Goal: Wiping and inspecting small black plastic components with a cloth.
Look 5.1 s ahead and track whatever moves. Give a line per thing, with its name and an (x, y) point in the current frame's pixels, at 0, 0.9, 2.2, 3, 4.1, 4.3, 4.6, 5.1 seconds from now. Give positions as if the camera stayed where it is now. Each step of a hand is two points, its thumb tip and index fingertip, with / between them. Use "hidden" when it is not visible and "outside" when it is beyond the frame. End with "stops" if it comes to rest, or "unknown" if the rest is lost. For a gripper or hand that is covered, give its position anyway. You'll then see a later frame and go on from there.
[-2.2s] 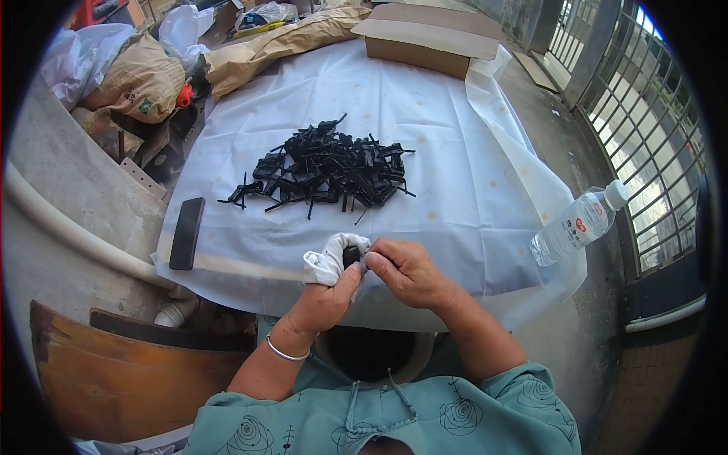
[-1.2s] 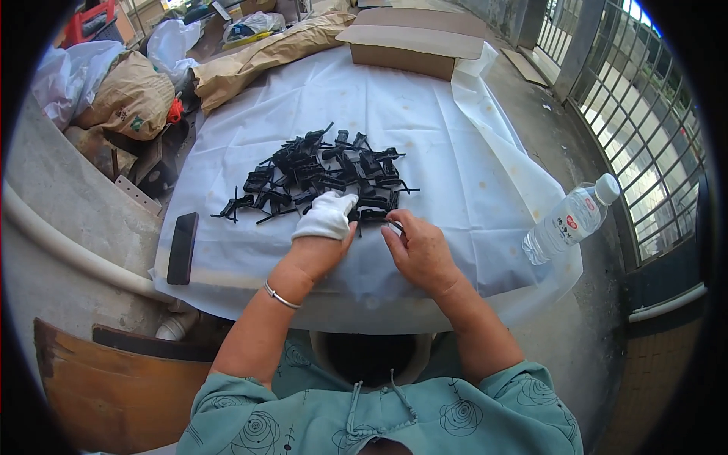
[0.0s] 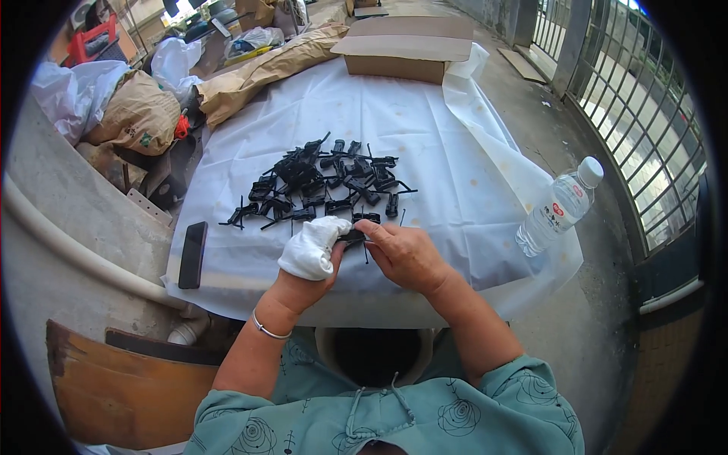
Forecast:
black plastic component: (353, 237) (331, 272) (338, 283) (319, 273) (352, 311) hidden hidden hidden
black plastic component: hidden (384, 233) (384, 233) (384, 233) (384, 233) (373, 227) (364, 223) (351, 235)
small metal blade tool: hidden (353, 284) hidden (368, 279) hidden hidden hidden hidden
left hand: (343, 245)/(348, 229) (326, 273)/(317, 261) (344, 292)/(338, 270) (320, 276)/(321, 257) (343, 310)/(343, 282) (336, 257)/(334, 238) (352, 222)/(360, 201) (345, 244)/(346, 225)
right hand: (373, 244)/(365, 229) (336, 293)/(339, 285) (344, 282)/(349, 294) (351, 287)/(351, 279) (366, 260)/(377, 254) (375, 221)/(383, 207) (366, 230)/(372, 213) (345, 247)/(349, 237)

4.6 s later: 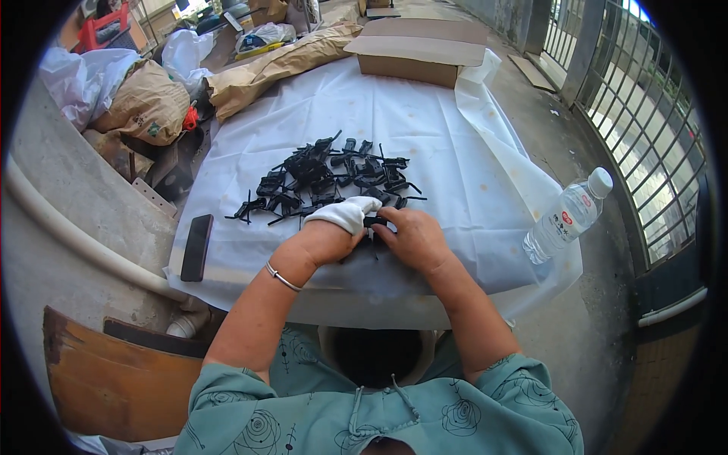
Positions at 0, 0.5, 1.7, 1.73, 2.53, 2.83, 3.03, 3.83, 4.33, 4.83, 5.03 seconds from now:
black plastic component: (374, 222) (363, 233) (343, 238) (342, 238) (349, 277) (361, 291) hidden hidden hidden hidden hidden
black plastic component: (376, 219) (376, 219) (376, 219) (376, 219) (376, 219) (376, 219) (389, 236) (371, 270) (355, 271) (335, 259) (355, 273)
small metal blade tool: hidden hidden (383, 257) (384, 256) hidden hidden hidden (389, 261) (388, 267) (386, 272) (380, 271)
left hand: (363, 221)/(371, 200) (356, 242)/(358, 223) (351, 248)/(348, 224) (348, 247)/(347, 224) (354, 287)/(358, 270) (365, 302)/(367, 276) (368, 283)/(370, 263) (376, 286)/(378, 261) (362, 276)/(359, 254) (345, 266)/(344, 244) (358, 282)/(367, 263)
right hand: (376, 229)/(383, 213) (356, 245)/(361, 235) (375, 255)/(377, 254) (376, 255)/(377, 252) (355, 280)/(361, 292) (374, 266)/(378, 272) (410, 232)/(407, 228) (370, 263)/(383, 260) (363, 269)/(371, 281) (374, 280)/(374, 273) (364, 277)/(369, 272)

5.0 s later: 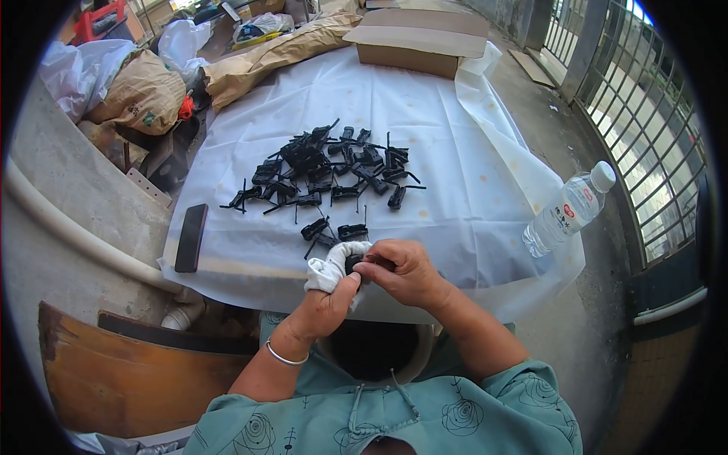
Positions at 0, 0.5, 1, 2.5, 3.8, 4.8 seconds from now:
black plastic component: (353, 231) (353, 231) (348, 227) (352, 256) (311, 280) hidden
black plastic component: (325, 241) (325, 241) (325, 241) (325, 241) (325, 241) (343, 244)
left hand: (355, 273)/(364, 254) (354, 280)/(354, 259) (343, 259)/(338, 243) (356, 267)/(351, 248) (325, 292)/(326, 274) (313, 281)/(319, 272)
right hand: (361, 268)/(366, 262) (354, 267)/(361, 276) (379, 239)/(372, 234) (353, 256)/(360, 267) (325, 283)/(332, 292) (349, 245)/(360, 239)

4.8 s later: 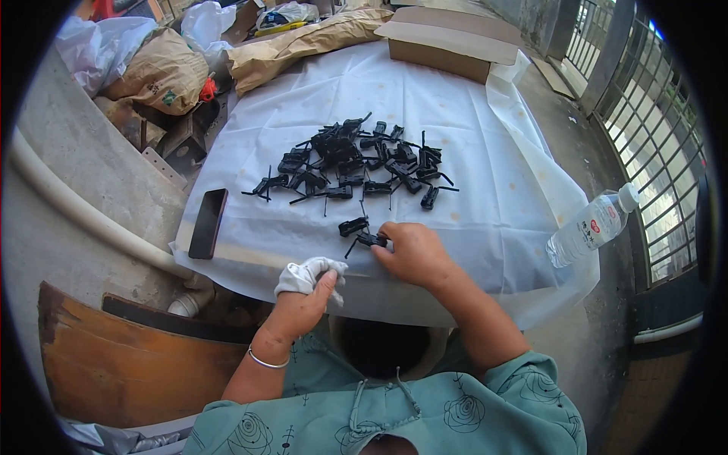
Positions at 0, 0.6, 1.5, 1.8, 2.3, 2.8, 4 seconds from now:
black plastic component: (372, 240) (376, 278) (371, 265) (352, 252) (368, 265) (387, 298) hidden
black plastic component: (353, 226) (353, 226) (353, 226) (353, 226) (353, 226) (353, 226) (390, 248)
left hand: (340, 276)/(345, 267) (369, 267)/(384, 266) (372, 274)/(371, 254) (359, 260)/(354, 240) (373, 275)/(380, 255) (384, 301)/(381, 273) (378, 256)/(378, 239)
right hand: (377, 241)/(388, 236) (388, 287)/(380, 261) (373, 265)/(378, 275) (385, 262)/(387, 266) (380, 265)/(387, 271) (392, 290)/(403, 292) (377, 261)/(392, 259)

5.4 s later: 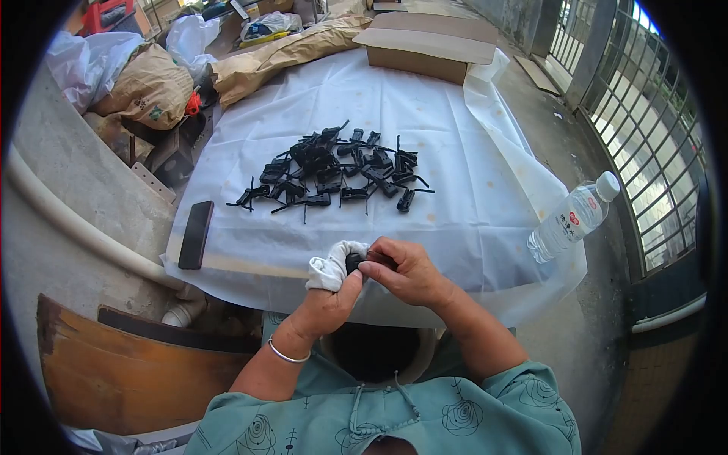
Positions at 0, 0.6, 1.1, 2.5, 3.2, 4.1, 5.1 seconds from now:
black plastic component: (354, 263) (365, 297) hidden hidden hidden hidden hidden
black plastic component: hidden hidden hidden (371, 276) (377, 287) (376, 286) (372, 291)
small metal blade tool: (380, 259) hidden hidden hidden hidden hidden (397, 286)
left hand: (359, 271)/(366, 250) (345, 281)/(342, 245) (332, 208)/(316, 191) (370, 285)/(375, 272) (370, 297)/(372, 273) (377, 300)/(376, 275) (374, 301)/(380, 273)
right hand: (364, 266)/(369, 261) (396, 275)/(414, 286) (401, 237)/(411, 243) (371, 263)/(370, 262) (382, 307)/(382, 283) (383, 293)/(386, 300) (383, 292)/(389, 289)

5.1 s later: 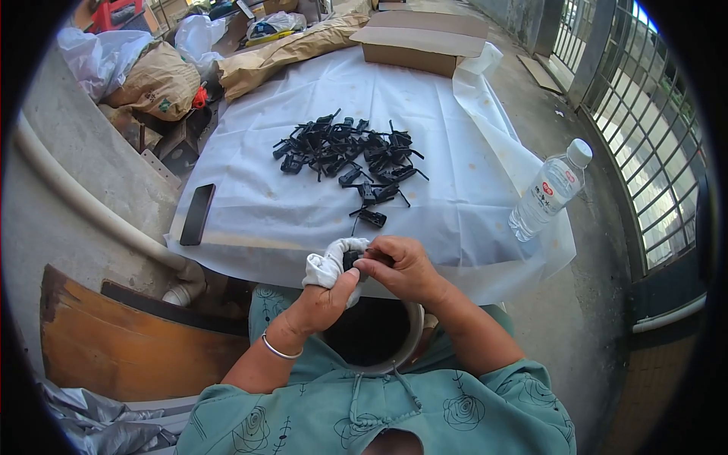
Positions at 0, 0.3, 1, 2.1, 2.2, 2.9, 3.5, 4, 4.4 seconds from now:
black plastic component: (372, 217) (372, 217) (365, 238) (352, 248) (347, 245) (348, 249) hidden hidden hidden
black plastic component: (366, 193) (366, 193) (366, 193) (366, 193) (366, 193) (366, 193) (370, 200) (345, 245) (357, 249)
small metal blade tool: (375, 257) hidden hidden hidden hidden hidden hidden (359, 246) hidden
left hand: (353, 270)/(360, 244) (356, 269)/(360, 250) (343, 254)/(346, 232) (352, 254)/(350, 230) (352, 253)/(349, 227) (352, 258)/(359, 240) (337, 246)/(340, 234) (347, 236)/(352, 228) (354, 254)/(356, 231)
right hand: (362, 262)/(368, 260) (361, 260)/(367, 270) (378, 239)/(386, 227) (361, 250)/(364, 258) (362, 248)/(365, 256) (359, 253)/(366, 263) (368, 206)/(381, 199) (355, 262)/(353, 246) (352, 239)/(360, 249)

